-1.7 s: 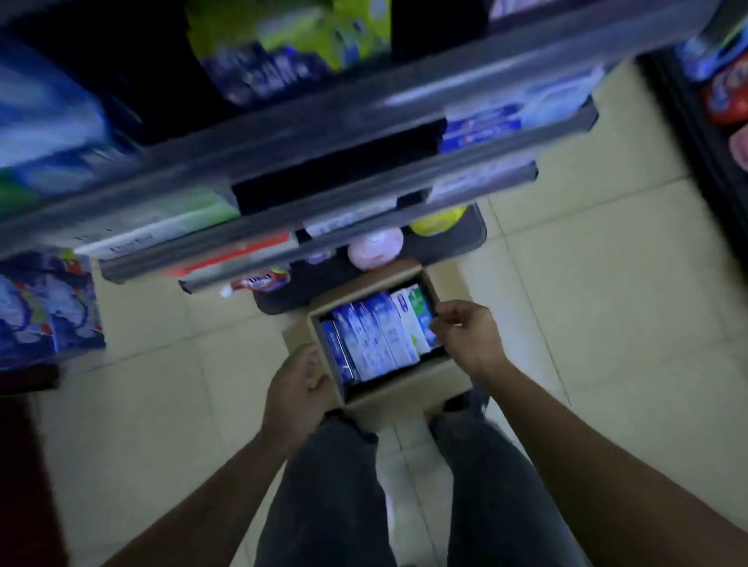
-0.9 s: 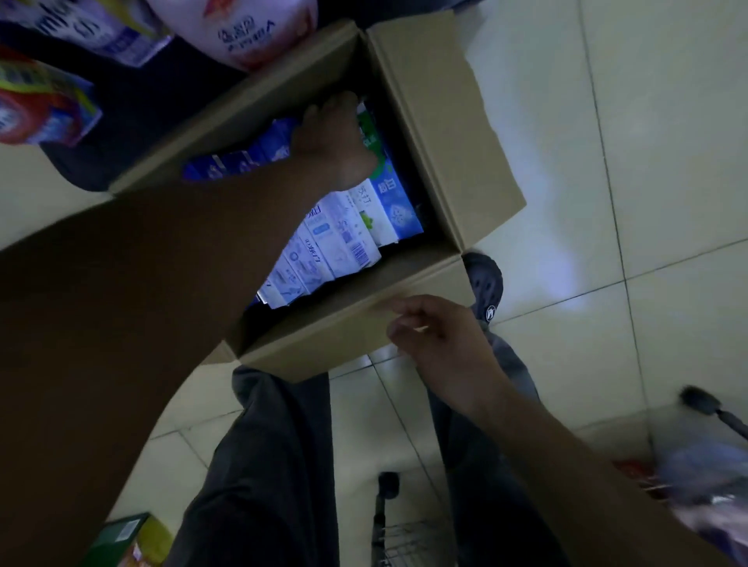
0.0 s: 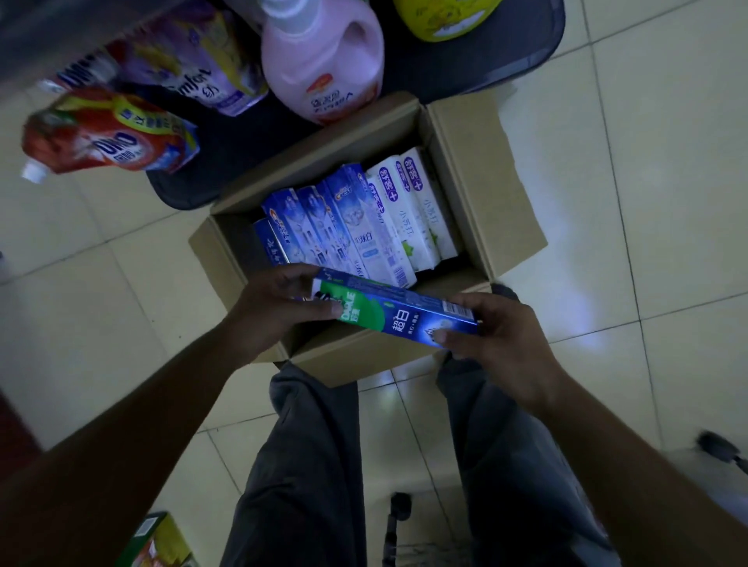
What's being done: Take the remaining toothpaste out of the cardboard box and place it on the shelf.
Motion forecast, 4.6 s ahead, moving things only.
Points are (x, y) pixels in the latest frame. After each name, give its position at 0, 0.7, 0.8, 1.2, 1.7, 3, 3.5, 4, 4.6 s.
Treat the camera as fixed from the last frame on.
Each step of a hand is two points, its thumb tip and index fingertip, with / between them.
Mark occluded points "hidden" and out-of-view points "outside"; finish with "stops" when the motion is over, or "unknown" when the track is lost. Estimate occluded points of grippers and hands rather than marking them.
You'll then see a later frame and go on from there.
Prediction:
green and blue Darlie toothpaste box: (394, 310) (435, 301) (423, 298) hidden hidden hidden hidden hidden hidden
light blue Crest toothpaste box: (292, 228) (289, 270) (269, 282) hidden hidden hidden hidden hidden hidden
left hand: (338, 315)/(338, 285) (332, 288)/(294, 281) (311, 300)/(284, 283) outside unknown
right hand: (438, 336)/(440, 308) (468, 335)/(476, 322) (465, 330)/(472, 315) unknown

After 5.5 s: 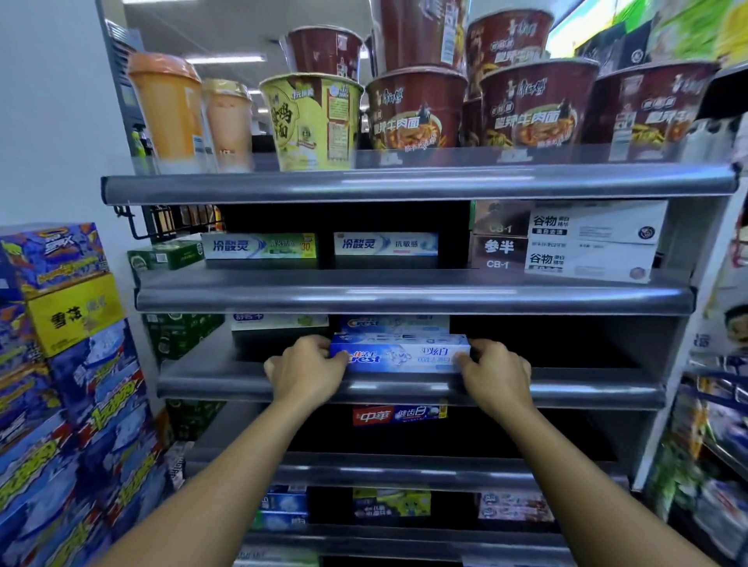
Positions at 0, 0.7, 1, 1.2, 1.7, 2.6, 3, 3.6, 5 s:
light blue Crest toothpaste box: outside outside outside outside outside outside outside outside (401, 334)
light blue Crest toothpaste box: outside outside outside outside outside outside outside outside (322, 472)
left hand: (344, 346)/(329, 341) (347, 516)/(343, 490) outside outside outside outside outside outside (317, 391)/(337, 333)
right hand: (461, 352)/(464, 356) (468, 518)/(469, 500) outside outside outside outside outside outside (448, 354)/(471, 321)

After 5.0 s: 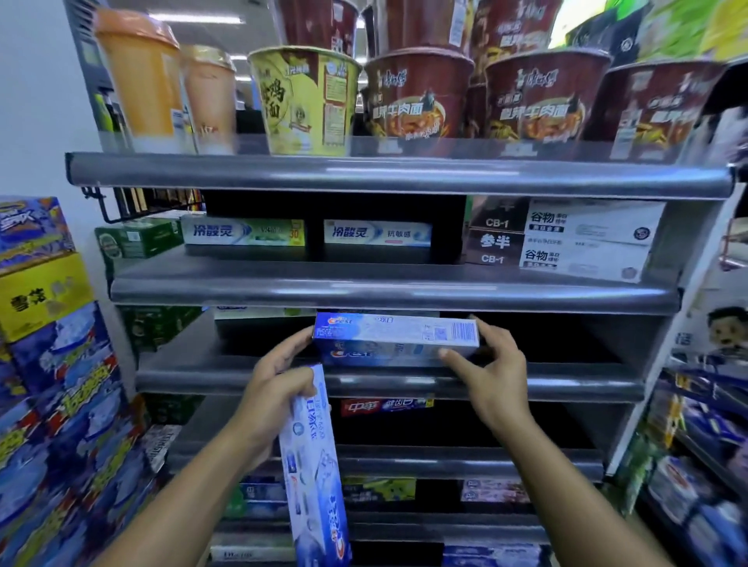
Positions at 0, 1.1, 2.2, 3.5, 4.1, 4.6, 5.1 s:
light blue Crest toothpaste box: (314, 470) (325, 434) (417, 359) (392, 332) (392, 350) stops
left hand: (310, 390)/(330, 329) (296, 354)/(285, 341) (338, 397)/(332, 389) (346, 345)/(315, 334) (333, 330)/(322, 345) (320, 310)/(337, 311) (336, 318)/(332, 310)
right hand: (442, 351)/(465, 317) (385, 400)/(392, 384) (491, 362)/(499, 346) (439, 343)/(462, 340) (450, 331)/(467, 348) (459, 311)/(450, 313) (451, 321)/(451, 324)

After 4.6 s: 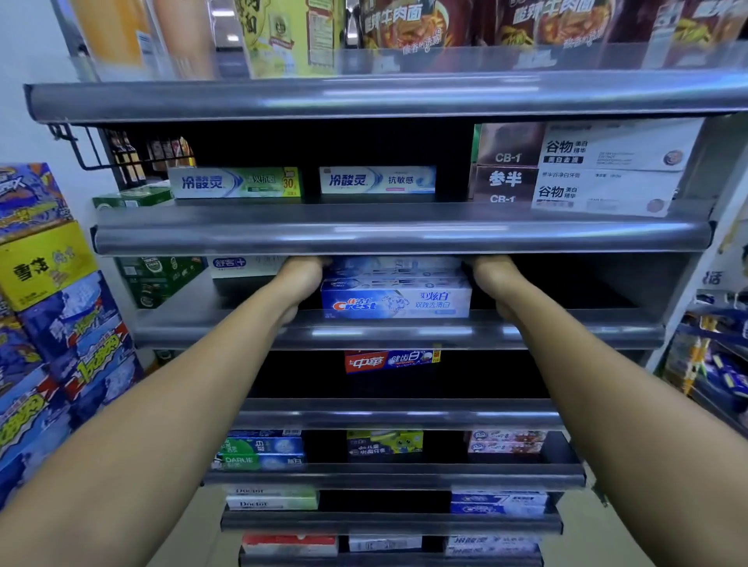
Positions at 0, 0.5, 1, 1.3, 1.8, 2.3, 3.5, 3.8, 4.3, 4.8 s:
light blue Crest toothpaste box: hidden hidden hidden hidden outside outside outside outside outside (385, 509)
dark blue Yunnan Baiyao toothpaste box: hidden hidden hidden hidden outside outside outside outside outside (266, 533)
left hand: (319, 263)/(337, 263) (335, 270)/(331, 263) (347, 299)/(329, 276) (337, 302)/(314, 268) outside outside outside outside outside (231, 529)/(234, 550)
right hand: (466, 260)/(457, 263) (457, 270)/(458, 272) (444, 302)/(462, 268) (455, 303)/(474, 263) outside/(455, 557) outside outside outside outside (427, 517)/(434, 492)

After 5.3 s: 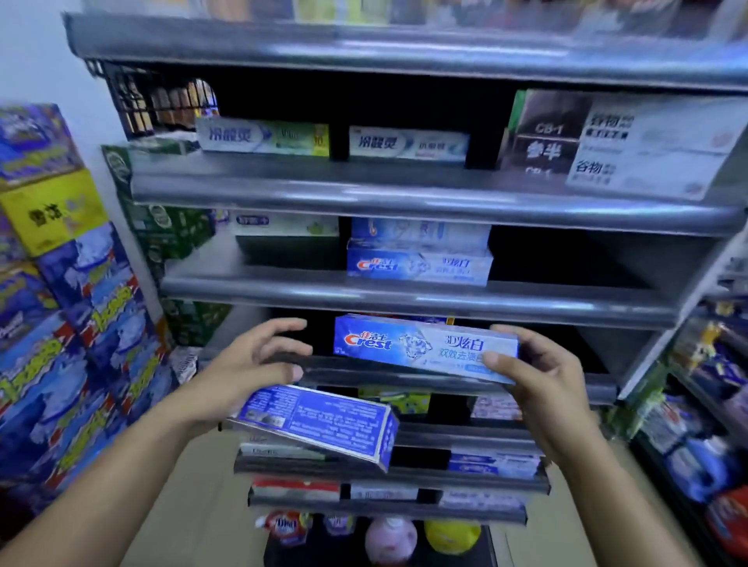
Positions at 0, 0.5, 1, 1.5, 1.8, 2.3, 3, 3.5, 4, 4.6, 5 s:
light blue Crest toothpaste box: (425, 347) (427, 260) (422, 237) stops
dark blue Yunnan Baiyao toothpaste box: (316, 423) (372, 347) (381, 307) (365, 316) (361, 303) (379, 298) (350, 404) (401, 411) (362, 432) (384, 428) (454, 476)
left hand: (301, 375)/(306, 330) (344, 304)/(344, 250) (359, 273)/(355, 229) (350, 280)/(335, 270) (349, 252)/(335, 280) (310, 307)/(317, 289) (363, 375)/(355, 339) (321, 374)/(326, 368) (300, 450)/(303, 425) (330, 420)/(321, 403) (410, 469)/(395, 451)
right hand: (487, 360)/(490, 330) (485, 277)/(510, 255) (473, 241)/(490, 236) (457, 329)/(456, 279) (428, 316)/(435, 270) (451, 289)/(443, 291) (370, 409)/(376, 342) (435, 404)/(452, 373) (405, 448)/(426, 428) (429, 449)/(438, 423) (498, 505)/(512, 487)

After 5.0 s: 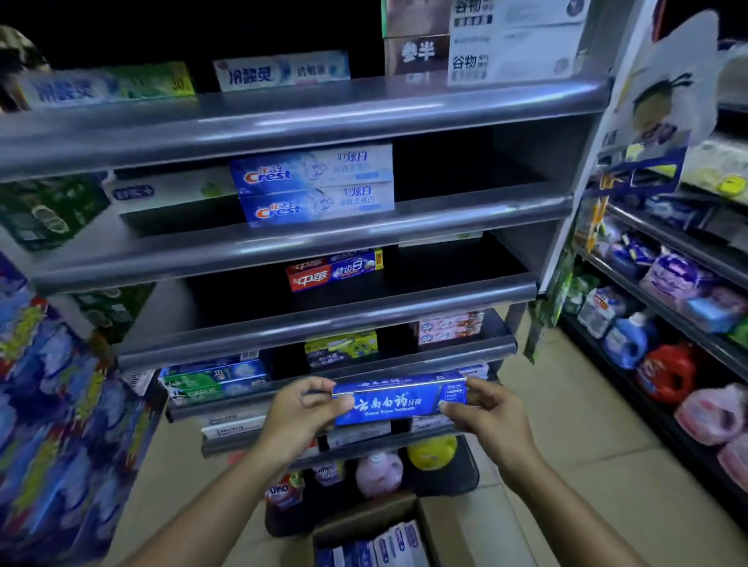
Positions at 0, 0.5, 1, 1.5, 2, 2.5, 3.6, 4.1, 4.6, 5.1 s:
dark blue Yunnan Baiyao toothpaste box: (400, 397) (439, 357) (476, 266) (485, 165) (483, 178) hidden hidden hidden hidden hidden
dark blue Yunnan Baiyao toothpaste box: hidden hidden hidden hidden hidden (366, 509) outside outside outside outside
left hand: (351, 402)/(337, 391) (396, 365)/(379, 351) (432, 278)/(409, 263) (440, 171)/(421, 167) (445, 173)/(416, 166) (351, 461)/(355, 439) outside outside outside outside
right hand: (440, 410)/(449, 391) (479, 365)/(489, 338) (515, 280)/(536, 247) (530, 163)/(542, 143) (528, 168)/(542, 156) (449, 435)/(445, 425) outside outside (424, 565)/(424, 564) (433, 561)/(432, 560)

